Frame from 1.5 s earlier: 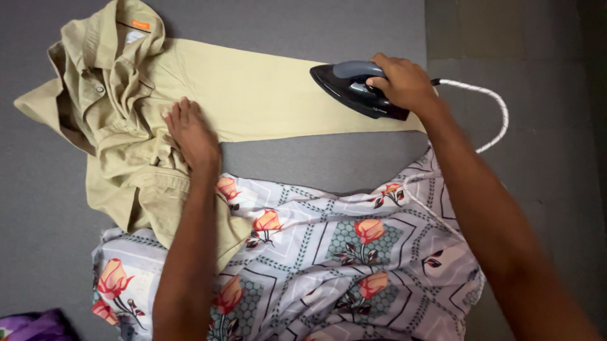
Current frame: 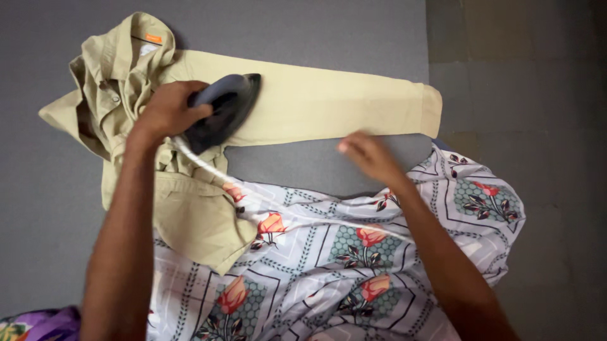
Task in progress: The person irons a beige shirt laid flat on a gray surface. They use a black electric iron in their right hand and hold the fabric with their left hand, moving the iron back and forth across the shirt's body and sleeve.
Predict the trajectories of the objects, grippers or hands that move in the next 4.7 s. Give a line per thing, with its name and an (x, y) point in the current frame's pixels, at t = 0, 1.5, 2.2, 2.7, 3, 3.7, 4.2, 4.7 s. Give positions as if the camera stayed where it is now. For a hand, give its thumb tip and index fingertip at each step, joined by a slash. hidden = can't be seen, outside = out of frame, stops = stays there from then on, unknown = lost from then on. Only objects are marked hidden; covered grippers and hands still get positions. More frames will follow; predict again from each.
black electric iron: (220, 111) (235, 93) (238, 83) (307, 85) (338, 96) (246, 100) (264, 95) (286, 107)
left hand: (207, 110)/(207, 90) (231, 60)/(219, 81) (236, 48)/(223, 67) (310, 53)/(293, 76) (349, 69)/(334, 86) (236, 69)/(226, 88) (260, 66)/(250, 86) (283, 83)/(272, 98)
right hand: (339, 151)/(338, 148) (406, 86)/(420, 65) (431, 83)/(443, 70) (440, 83)/(451, 71) (442, 83)/(453, 71) (411, 84)/(434, 62) (405, 83)/(411, 61) (404, 82)/(409, 62)

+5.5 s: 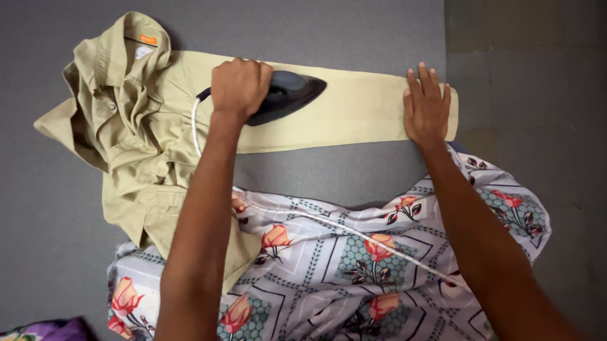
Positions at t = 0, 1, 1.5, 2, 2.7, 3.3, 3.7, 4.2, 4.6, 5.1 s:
black electric iron: (271, 96) (242, 116) (283, 117) (288, 120) (286, 118) (319, 120) (254, 112) (287, 112) (321, 115) (258, 117)
left hand: (264, 64)/(253, 81) (230, 86)/(221, 105) (279, 89)/(268, 106) (285, 95)/(273, 109) (285, 90)/(272, 108) (323, 93)/(309, 106) (247, 82)/(237, 100) (285, 81)/(271, 104) (327, 89)/(313, 104) (251, 88)/(241, 106)
right hand: (406, 93)/(411, 73) (414, 89)/(425, 70) (415, 88)/(424, 71) (414, 87)/(422, 69) stops

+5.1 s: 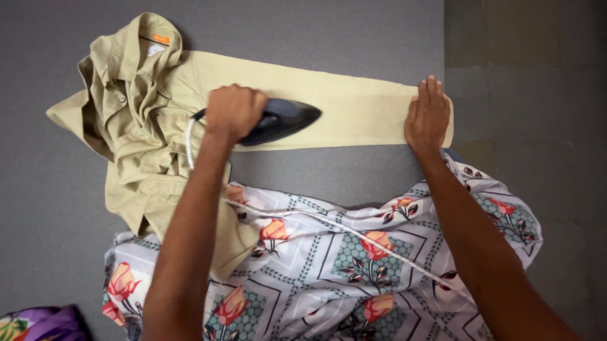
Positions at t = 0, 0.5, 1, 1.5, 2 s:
black electric iron: (266, 120) (266, 120) (336, 125) (303, 117) (258, 105)
left hand: (260, 92)/(250, 108) (261, 90)/(251, 106) (344, 100)/(329, 113) (302, 87)/(287, 108) (251, 74)/(242, 90)

